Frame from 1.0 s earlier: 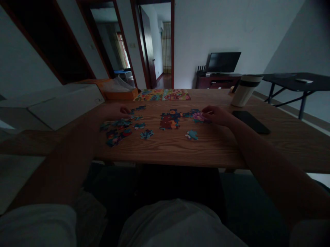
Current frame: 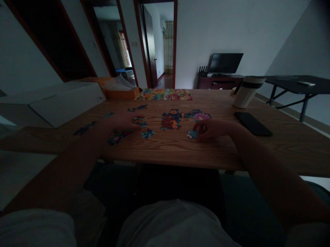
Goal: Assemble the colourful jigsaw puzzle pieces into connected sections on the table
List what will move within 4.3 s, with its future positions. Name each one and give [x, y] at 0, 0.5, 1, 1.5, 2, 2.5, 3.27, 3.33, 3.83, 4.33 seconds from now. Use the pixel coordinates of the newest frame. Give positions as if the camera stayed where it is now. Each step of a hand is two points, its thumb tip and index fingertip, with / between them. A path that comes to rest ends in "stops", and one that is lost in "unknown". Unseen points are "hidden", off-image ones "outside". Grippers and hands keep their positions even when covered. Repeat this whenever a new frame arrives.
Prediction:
teal, purple and white puzzle piece: hidden hidden [128, 120] [128, 120] [127, 118] [129, 107] [182, 140] stops
left hand: [141, 127]/[143, 118] [145, 130]/[145, 124] [116, 126]/[109, 118] [118, 125]/[115, 120] [127, 122]/[124, 113] [127, 116]/[126, 106] [175, 143]/[181, 140] [175, 143]/[181, 140] unknown
right hand: [197, 141]/[195, 134] [199, 138]/[195, 132] [201, 138]/[203, 135] [201, 138]/[204, 135] [201, 139]/[203, 134] [201, 137]/[201, 133] [202, 137]/[200, 132] [202, 137]/[200, 133] [203, 137]/[201, 132] [199, 130]/[201, 127]

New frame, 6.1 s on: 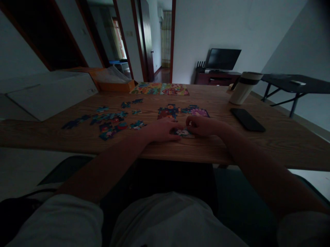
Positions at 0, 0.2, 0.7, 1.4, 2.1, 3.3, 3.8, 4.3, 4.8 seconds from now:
left hand: [181, 138]/[184, 131] [180, 138]/[184, 133] [179, 137]/[186, 138] [177, 133]/[179, 132] [158, 128]/[165, 125] [102, 118]/[102, 118] [127, 126]/[126, 123] [139, 128]/[143, 125] [140, 126]/[144, 120]
right hand: [188, 130]/[187, 128] [187, 131]/[187, 130] [187, 138]/[186, 131] [191, 125]/[194, 123] [190, 132]/[198, 134] [194, 129]/[197, 127] [197, 129]/[196, 126] [191, 138]/[189, 131] [197, 128]/[197, 127]

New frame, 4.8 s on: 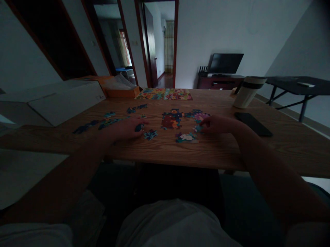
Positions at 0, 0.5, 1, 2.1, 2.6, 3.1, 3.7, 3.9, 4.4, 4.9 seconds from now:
light teal puzzle piece with white patch: [197, 128] [195, 129] [195, 125] [210, 103] [210, 107] [215, 108] [208, 112] [206, 113] [198, 125] [197, 125]
teal, purple and white puzzle piece: [181, 137] [181, 137] [181, 137] [186, 137] [191, 139] stops
green and white puzzle piece: [190, 138] [190, 138] [190, 138] [195, 138] [200, 139] stops
dark teal puzzle piece with white patch: [140, 128] [140, 128] [140, 128] [140, 128] [140, 128] [140, 128] [143, 125] [165, 116] [191, 126] [190, 126]
left hand: [145, 131]/[148, 124] [177, 143]/[180, 143] unknown
right hand: [201, 132]/[201, 131] [199, 133]/[200, 130] [196, 124]/[196, 123] [213, 101]/[214, 99] [212, 105]/[208, 102] [215, 104]/[210, 103] [208, 108]/[204, 107] [206, 111]/[203, 110] [199, 123]/[199, 122] [199, 123]/[199, 123]

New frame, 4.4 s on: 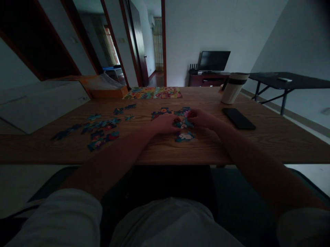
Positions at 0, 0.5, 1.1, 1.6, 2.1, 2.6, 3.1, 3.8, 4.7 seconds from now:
light teal puzzle piece with white patch: [188, 123] [187, 124] [186, 125] [186, 127] [186, 127] [187, 129] [186, 129] [186, 129] [184, 132]
teal, purple and white puzzle piece: [180, 138] [180, 138] [180, 138] [180, 138] [180, 138] [180, 138] [181, 142] [181, 142] [192, 143]
green and white puzzle piece: [189, 137] [189, 137] [189, 137] [189, 137] [189, 137] [189, 137] [190, 140] [190, 140] [200, 140]
dark teal puzzle piece with white patch: [179, 125] [178, 125] [177, 126] [177, 129] [176, 129] [176, 130] [176, 130] [175, 130] [174, 133]
left hand: [180, 130]/[179, 123] [180, 130]/[183, 125] [180, 131]/[183, 128] [176, 133]/[182, 131] [174, 133]/[182, 132] [174, 134]/[182, 132] [174, 134]/[181, 132] [172, 134]/[180, 131] [169, 139]/[179, 136]
right hand: [188, 121]/[188, 120] [189, 121]/[189, 121] [185, 125]/[188, 124] [188, 129]/[187, 126] [189, 130]/[188, 126] [199, 141]/[197, 135] [198, 142]/[198, 139] [197, 144]/[193, 136] [208, 146]/[203, 138]

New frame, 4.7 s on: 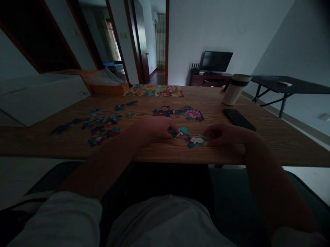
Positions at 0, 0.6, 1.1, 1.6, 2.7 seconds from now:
light teal puzzle piece with white patch: [184, 131] [182, 132] [174, 138] stops
teal, purple and white puzzle piece: [193, 141] [193, 140] [192, 137] [192, 136] [193, 133]
dark teal puzzle piece with white patch: [174, 132] hidden hidden [162, 139] [162, 139]
left hand: [170, 137]/[179, 134] [182, 141]/[185, 138] [169, 142]/[174, 145] [112, 147]/[118, 139] unknown
right hand: [208, 145]/[203, 138] [198, 147]/[190, 135] [197, 141]/[192, 138] [199, 137]/[195, 133] [199, 136]/[196, 132]

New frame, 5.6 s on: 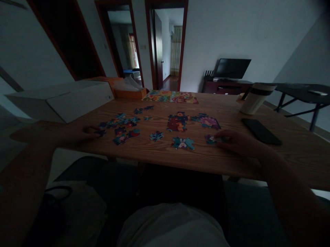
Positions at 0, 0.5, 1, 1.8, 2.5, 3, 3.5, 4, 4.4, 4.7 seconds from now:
dark blue-green puzzle piece: hidden hidden hidden [207, 102] [210, 113] [209, 113] [209, 112] [210, 112] [209, 112] [207, 110]
right hand: [217, 143]/[213, 139] [217, 144]/[213, 140] [217, 146]/[212, 141] [208, 105]/[205, 103] [212, 113]/[211, 112] [213, 113]/[211, 113] unknown

